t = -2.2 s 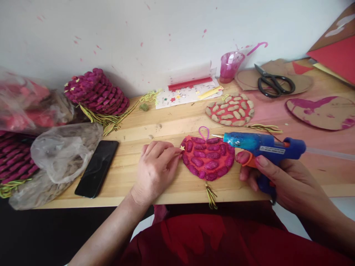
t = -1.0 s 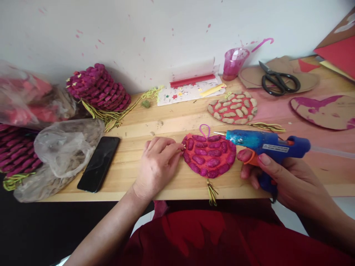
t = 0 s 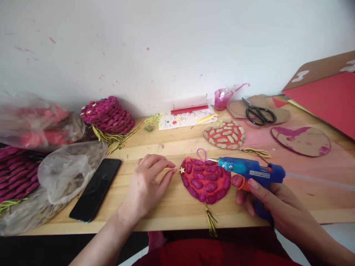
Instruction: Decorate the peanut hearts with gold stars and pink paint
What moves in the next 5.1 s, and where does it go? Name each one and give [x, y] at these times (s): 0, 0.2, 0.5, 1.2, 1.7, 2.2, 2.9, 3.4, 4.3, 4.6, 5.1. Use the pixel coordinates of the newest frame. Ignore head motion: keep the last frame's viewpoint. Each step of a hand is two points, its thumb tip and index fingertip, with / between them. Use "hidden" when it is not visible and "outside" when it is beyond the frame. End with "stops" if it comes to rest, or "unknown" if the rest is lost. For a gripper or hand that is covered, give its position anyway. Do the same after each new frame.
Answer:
left hand: [172, 168]/[175, 168] [172, 143]/[174, 147] [180, 121]/[187, 121] [186, 121]/[195, 122] [184, 122]/[190, 123] [172, 117]/[176, 118] [175, 119]/[177, 124] [173, 116]/[175, 120] [178, 121]/[179, 126] [179, 121]/[177, 127] [182, 125]/[181, 128]

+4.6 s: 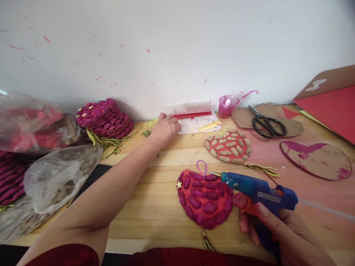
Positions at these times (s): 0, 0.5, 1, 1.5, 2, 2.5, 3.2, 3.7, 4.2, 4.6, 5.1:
blue hot glue gun: [265, 195] [264, 194] [255, 205] [241, 210] [233, 205] [232, 202] [232, 203] [232, 205] [249, 198] [254, 196] [255, 195]
small gold star: hidden [181, 133] [178, 172] [179, 179] [180, 182] [181, 182] [180, 183] [181, 184] hidden hidden hidden
left hand: [179, 127]/[177, 133] [182, 134]/[180, 136] [178, 177]/[176, 174] [172, 181]/[177, 182] [173, 185]/[179, 187] [174, 186]/[179, 187] [175, 187]/[180, 189] [176, 187]/[181, 188] [185, 187]/[190, 186] [190, 189]/[194, 186] [192, 189]/[195, 185]
right hand: [249, 204]/[242, 226] [249, 202]/[242, 224] [240, 214]/[240, 231] [229, 221]/[244, 243] [223, 214]/[238, 237] [221, 212]/[235, 233] [220, 213]/[238, 236] [221, 217]/[229, 229] [238, 205]/[237, 218] [243, 204]/[239, 217] [243, 205]/[239, 219]

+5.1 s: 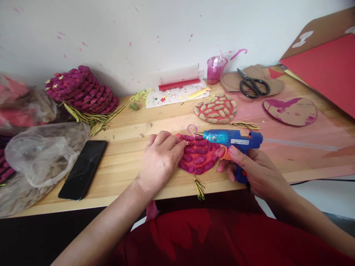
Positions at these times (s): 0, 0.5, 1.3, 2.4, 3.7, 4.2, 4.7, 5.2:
blue hot glue gun: [236, 140] [237, 139] [237, 140] [243, 143] [242, 144] [243, 143] stops
small gold star: hidden hidden hidden hidden hidden hidden [168, 84] [175, 108]
left hand: [184, 147]/[186, 145] [173, 145]/[184, 142] [174, 150]/[189, 145] [156, 133]/[154, 138] [157, 94]/[165, 94] [165, 90]/[166, 95] [167, 87]/[166, 90] [176, 113]/[172, 115]
right hand: [226, 148]/[223, 162] [226, 148]/[223, 163] [227, 148]/[222, 161] [231, 151]/[225, 169] [233, 152]/[224, 173] unknown

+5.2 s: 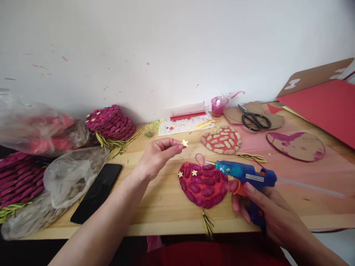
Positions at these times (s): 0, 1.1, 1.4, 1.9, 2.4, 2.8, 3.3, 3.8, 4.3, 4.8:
blue hot glue gun: [251, 176] [234, 197] [221, 196] [218, 195] [218, 194] [219, 196] [237, 186] [238, 184] stops
small gold star: [185, 143] [173, 174] [175, 181] [178, 184] [179, 185] [181, 186] [183, 183] [186, 185] stops
left hand: [186, 147]/[183, 147] [173, 179]/[172, 179] [170, 182]/[174, 186] [173, 185]/[177, 190] [175, 186]/[178, 190] [176, 187]/[179, 190] [177, 187]/[180, 186] [179, 189]/[183, 185] [179, 190]/[184, 184] [174, 195]/[186, 187]
right hand: [240, 183]/[236, 202] [222, 207]/[230, 221] [212, 207]/[223, 223] [209, 207]/[209, 210] [208, 205]/[212, 213] [210, 208]/[215, 215] [226, 192]/[227, 208] [230, 191]/[229, 202] stops

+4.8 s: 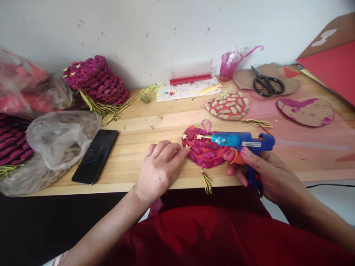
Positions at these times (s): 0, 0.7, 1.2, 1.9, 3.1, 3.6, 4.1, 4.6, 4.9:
left hand: [176, 157]/[189, 149] [180, 156]/[187, 147] [183, 155]/[188, 150] [183, 154]/[188, 149] [184, 153]/[189, 149] [182, 155]/[189, 150] [182, 156]/[190, 152] [177, 154]/[186, 148] [176, 155]/[190, 149]

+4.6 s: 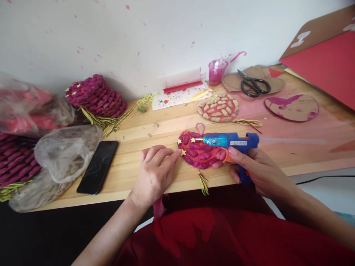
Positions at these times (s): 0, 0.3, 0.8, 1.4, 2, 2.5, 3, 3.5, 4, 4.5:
blue hot glue gun: [235, 141] [235, 141] [235, 141] [248, 138] [251, 140] [248, 140] [244, 141] [257, 133] [257, 132] [256, 135]
left hand: [174, 159]/[182, 152] [173, 160]/[185, 153] [182, 162]/[186, 155] [189, 150]/[190, 149] [223, 176]/[218, 178] [215, 192]/[204, 191] [193, 180]/[185, 181] [158, 122]/[156, 130] [172, 100]/[174, 103] [181, 102]/[184, 103]
right hand: [227, 148]/[225, 162] [226, 149]/[225, 164] [226, 148]/[226, 163] [239, 145]/[232, 156] [240, 145]/[232, 155] [233, 153]/[236, 153] [232, 151]/[231, 152] [244, 136]/[239, 148] [244, 137]/[236, 153] [244, 140]/[235, 157]

